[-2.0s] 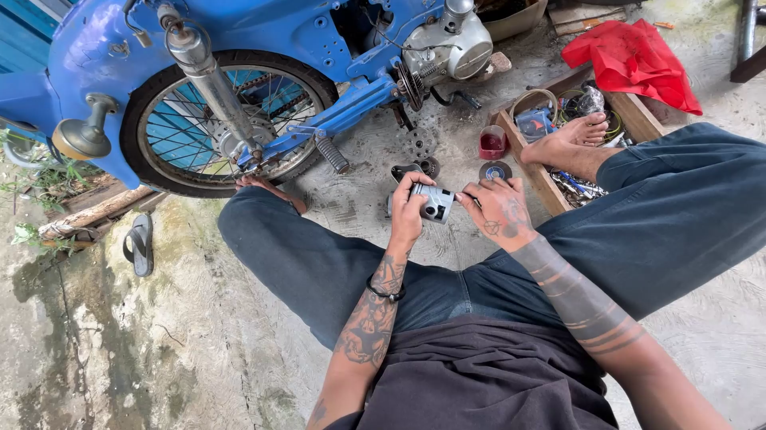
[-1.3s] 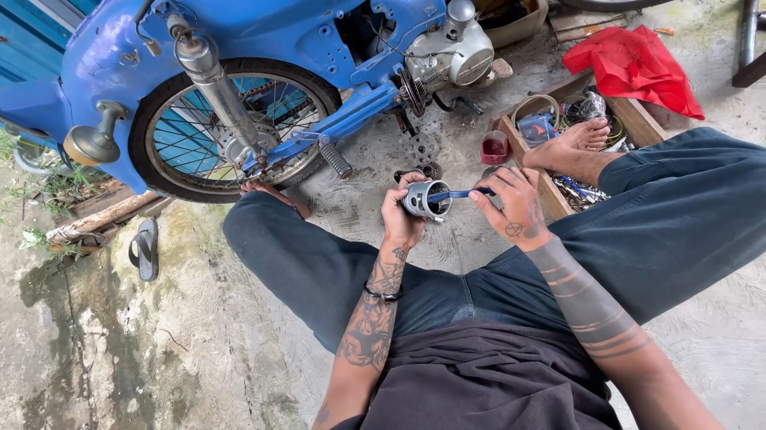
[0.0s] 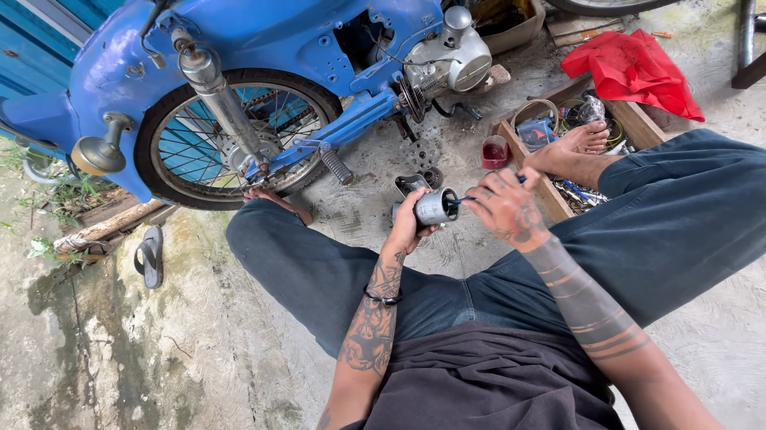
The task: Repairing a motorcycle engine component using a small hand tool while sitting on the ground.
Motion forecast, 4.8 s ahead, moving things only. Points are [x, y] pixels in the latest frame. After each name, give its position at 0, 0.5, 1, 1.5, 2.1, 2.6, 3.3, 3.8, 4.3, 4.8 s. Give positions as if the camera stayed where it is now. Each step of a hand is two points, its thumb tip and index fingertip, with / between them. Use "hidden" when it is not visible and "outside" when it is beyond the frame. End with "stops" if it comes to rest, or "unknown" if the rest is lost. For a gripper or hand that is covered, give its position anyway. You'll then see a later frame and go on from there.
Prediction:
blue-handled wire brush: [472, 197] [479, 195] [508, 164] [485, 190] [474, 199] [475, 202] [476, 193] [504, 169] [483, 190] [474, 197]
left hand: [423, 188]/[435, 194] [420, 186]/[432, 197] [412, 184]/[423, 193] [417, 186]/[429, 187] [420, 188]/[430, 193] [421, 190]/[433, 197] [423, 187]/[433, 191] [415, 186]/[425, 186] [421, 193]/[434, 180] [413, 196]/[421, 179]
right hand: [462, 199]/[470, 195] [477, 196]/[485, 191] [505, 167]/[513, 164] [470, 191]/[478, 188] [458, 201]/[468, 198] [461, 202]/[470, 199] [464, 193]/[472, 191] [505, 165]/[513, 164] [474, 189]/[481, 185] [465, 199]/[471, 197]

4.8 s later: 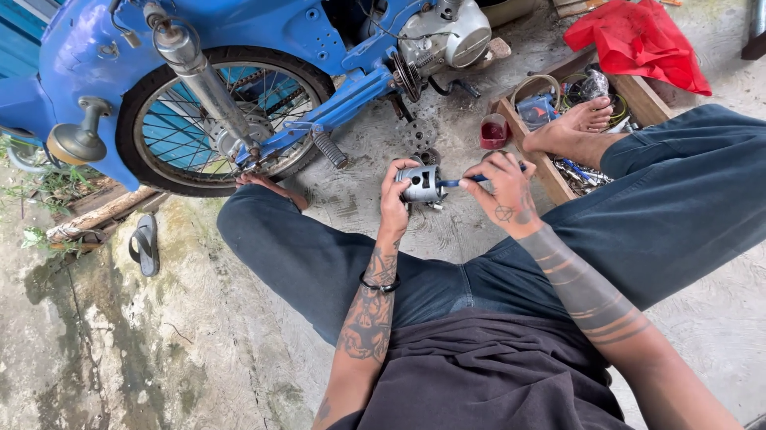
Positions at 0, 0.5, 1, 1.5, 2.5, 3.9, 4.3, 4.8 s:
silver metal piston: [419, 184] [429, 187] [410, 181] [414, 184] [431, 196] [417, 186] [431, 188] [431, 190]
left hand: [408, 180]/[416, 162] [430, 190]/[437, 171] [398, 178]/[408, 158] [398, 182]/[409, 161] [424, 192]/[433, 176] [401, 175]/[417, 167] [414, 166]/[433, 172] [420, 170]/[430, 178]
right hand: [462, 182]/[469, 179] [464, 183]/[470, 180] [483, 165]/[490, 163] [487, 161]/[495, 165] [454, 184]/[461, 184] [477, 162]/[486, 160] [462, 174]/[472, 170] [456, 188]/[462, 184]

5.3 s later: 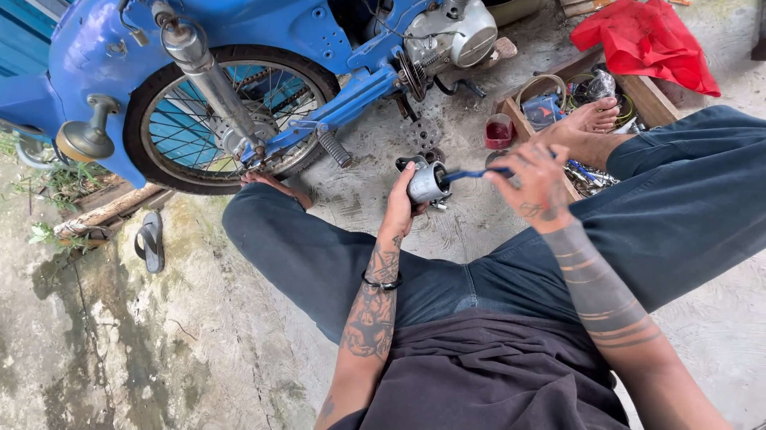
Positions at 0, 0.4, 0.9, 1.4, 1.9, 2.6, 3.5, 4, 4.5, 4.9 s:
blue-handled wire brush: [486, 172] [503, 151] [486, 167] [476, 178] [474, 179] [481, 174] [470, 183] [469, 182] [471, 179] [479, 172]
left hand: [414, 164]/[423, 173] [414, 165]/[426, 172] [415, 160]/[440, 180] [421, 167]/[431, 176] [429, 173]/[437, 175] [421, 170]/[430, 172] [426, 187]/[421, 161] [431, 193]/[432, 164] [410, 187]/[409, 158] [416, 195]/[412, 158]
right hand: [485, 171]/[491, 166] [505, 152]/[510, 147] [484, 166]/[489, 160] [468, 178]/[473, 174] [469, 179]/[474, 176] [477, 173]/[483, 169] [464, 183]/[468, 179] [463, 180]/[466, 178] [470, 180]/[474, 175] [484, 173]/[489, 169]

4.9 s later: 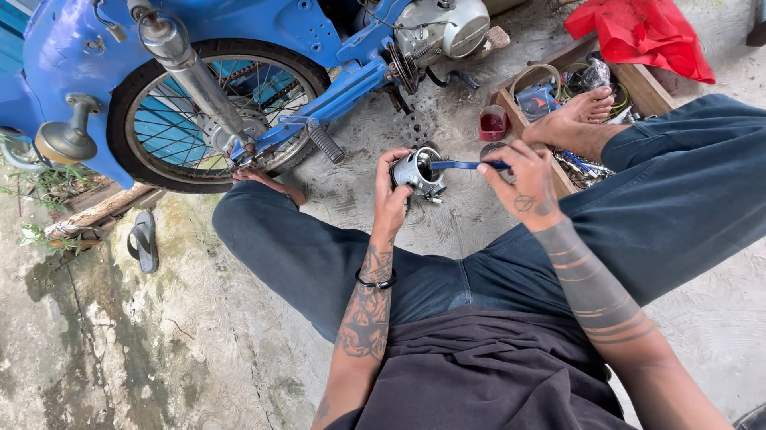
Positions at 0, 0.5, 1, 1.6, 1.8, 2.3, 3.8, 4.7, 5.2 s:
silver metal piston: [416, 171] [429, 173] [428, 177] [427, 177] [408, 169] [418, 172] [419, 173] [425, 181] [429, 180]
blue-handled wire brush: [474, 165] [474, 170] [464, 177] [465, 175] [493, 145] [467, 169] [469, 175] [469, 192] [503, 130]
left hand: [410, 190]/[405, 152] [429, 195]/[426, 158] [425, 200]/[422, 163] [423, 198]/[418, 162] [408, 190]/[392, 154] [416, 194]/[407, 156] [413, 190]/[401, 148] [417, 194]/[414, 154] [410, 188]/[413, 156]
right hand: [479, 166]/[484, 162] [472, 171]/[476, 166] [458, 179]/[460, 176] [459, 179]/[462, 174] [502, 148]/[507, 143] [473, 166]/[478, 165] [476, 183]/[475, 178] [481, 187]/[483, 209] [517, 142]/[501, 130]

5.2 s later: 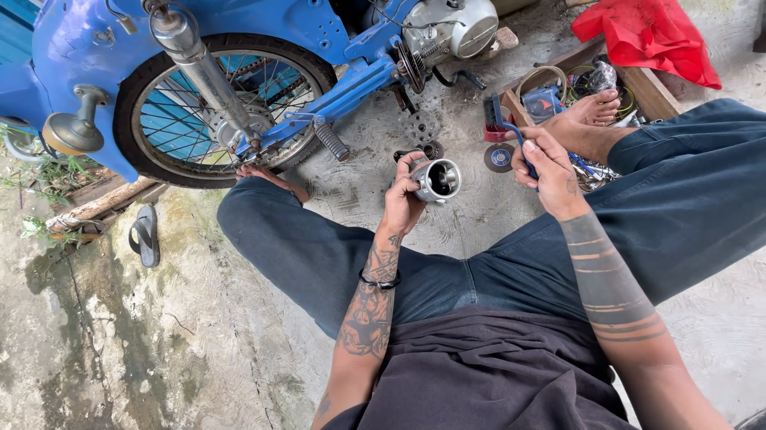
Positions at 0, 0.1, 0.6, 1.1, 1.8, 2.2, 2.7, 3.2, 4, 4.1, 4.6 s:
silver metal piston: [436, 180] [437, 179] [421, 174] [420, 169] [437, 182] [435, 179] [433, 176] [430, 175] [433, 189] [429, 181] [434, 187]
blue-handled wire brush: [512, 131] [508, 130] [496, 146] [493, 148] [477, 186] [483, 178] [475, 179] [475, 175] [463, 191] [474, 179] [485, 170]
left hand: [416, 187]/[420, 156] [417, 187]/[422, 156] [403, 179]/[412, 152] [399, 173]/[408, 151] [428, 167]/[436, 158] [427, 165]/[435, 160] [429, 168]/[430, 156] [421, 166]/[423, 156] [420, 164]/[434, 173] [415, 159]/[430, 168] [423, 164]/[431, 174]
right hand: [526, 143]/[509, 131] [521, 148]/[509, 131] [511, 161]/[509, 147] [512, 165]/[508, 153] [480, 191]/[473, 183] [493, 178]/[492, 173] [480, 179]/[477, 175] [483, 174]/[480, 171] [469, 191]/[466, 189] [482, 178]/[482, 174] [497, 168]/[499, 162]

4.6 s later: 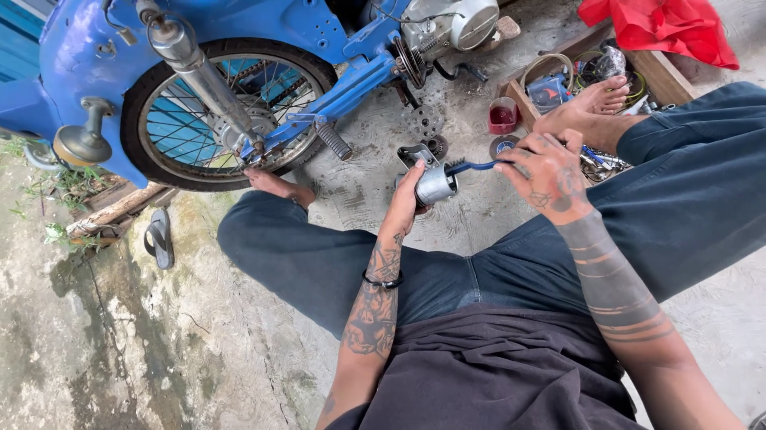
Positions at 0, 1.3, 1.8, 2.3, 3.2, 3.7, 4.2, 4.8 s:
silver metal piston: [436, 184] [441, 192] [437, 191] [432, 183] [448, 193] [447, 189] [439, 178] [441, 187]
blue-handled wire brush: [486, 166] [478, 177] [471, 177] [468, 169] [473, 185] [475, 179] [478, 164] [473, 178]
left hand: [423, 161]/[433, 171] [431, 170]/[438, 181] [423, 171]/[430, 181] [422, 160]/[426, 174] [442, 171]/[444, 181] [439, 167]/[442, 176] [427, 160]/[433, 168] [433, 168]/[436, 171]
right hand: [497, 163]/[500, 157] [484, 177]/[485, 173] [473, 179]/[475, 172] [469, 168]/[477, 165] [476, 178]/[482, 196] [480, 175]/[484, 188] [487, 156]/[494, 159] [476, 174]/[480, 180]

